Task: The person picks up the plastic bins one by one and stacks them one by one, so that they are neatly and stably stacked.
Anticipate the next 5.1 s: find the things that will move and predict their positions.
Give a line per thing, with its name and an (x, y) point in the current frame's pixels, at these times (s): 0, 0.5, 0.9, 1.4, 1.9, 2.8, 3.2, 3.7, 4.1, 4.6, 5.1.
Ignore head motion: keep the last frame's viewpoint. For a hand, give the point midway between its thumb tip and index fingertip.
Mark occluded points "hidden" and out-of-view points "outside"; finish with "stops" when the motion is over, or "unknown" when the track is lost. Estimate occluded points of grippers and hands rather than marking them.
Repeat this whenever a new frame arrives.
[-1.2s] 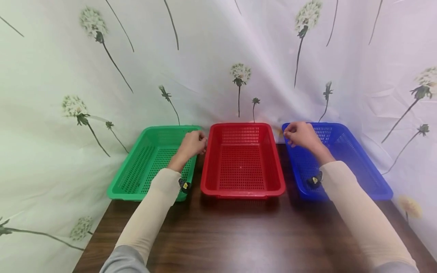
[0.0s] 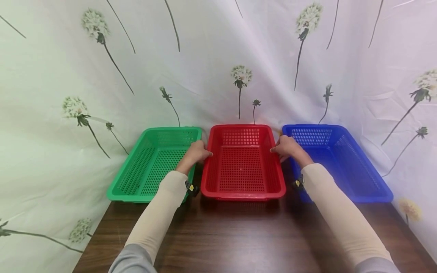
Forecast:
red plastic bin: (242, 162) (242, 159) (241, 154) (235, 147) (219, 141) (185, 137) (171, 139) (158, 142) (150, 148) (150, 153) (157, 156)
left hand: (201, 154) (200, 150) (198, 143) (190, 134) (175, 128) (139, 129) (125, 131) (111, 133) (107, 138) (107, 144) (115, 150)
right hand: (265, 151) (266, 147) (265, 141) (262, 133) (250, 129) (216, 124) (203, 127) (190, 130) (181, 136) (178, 140) (183, 143)

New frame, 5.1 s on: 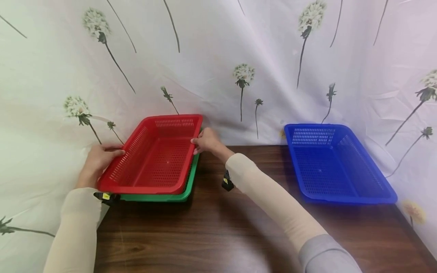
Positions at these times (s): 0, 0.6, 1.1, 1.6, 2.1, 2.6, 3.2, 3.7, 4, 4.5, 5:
red plastic bin: (158, 155) (162, 163) (163, 163) (168, 163) (184, 164) (204, 163) (226, 162) (239, 161) (244, 161) stops
green plastic bin: (154, 197) (154, 197) (155, 201) (161, 202) (178, 205) (199, 204) (222, 202) (237, 200) (243, 200) (244, 200) (234, 199)
left hand: (116, 150) (120, 157) (120, 160) (126, 160) (143, 163) (163, 162) (184, 159) (196, 158) (200, 158) (201, 158) (206, 148)
right hand: (184, 143) (186, 154) (184, 157) (191, 158) (208, 158) (229, 159) (250, 158) (263, 156) (267, 155) (268, 155) (272, 153)

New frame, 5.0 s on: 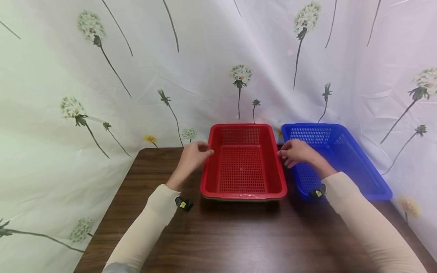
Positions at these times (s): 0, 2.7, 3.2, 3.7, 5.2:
blue plastic bin: (330, 162) (328, 161) (330, 157) (328, 152) (299, 134)
left hand: (204, 149) (285, 158) (285, 151) (281, 136) (244, 121)

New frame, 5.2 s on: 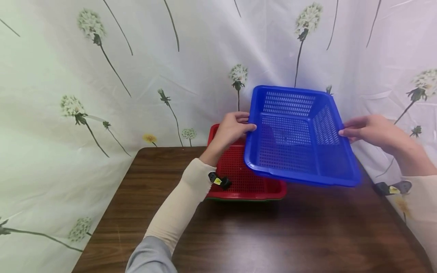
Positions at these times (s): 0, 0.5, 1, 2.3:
blue plastic bin: (298, 135) (275, 133) (258, 137) (245, 157)
left hand: (244, 121) (224, 120) (208, 126) (201, 151)
right hand: (332, 131) (309, 129) (289, 133) (269, 150)

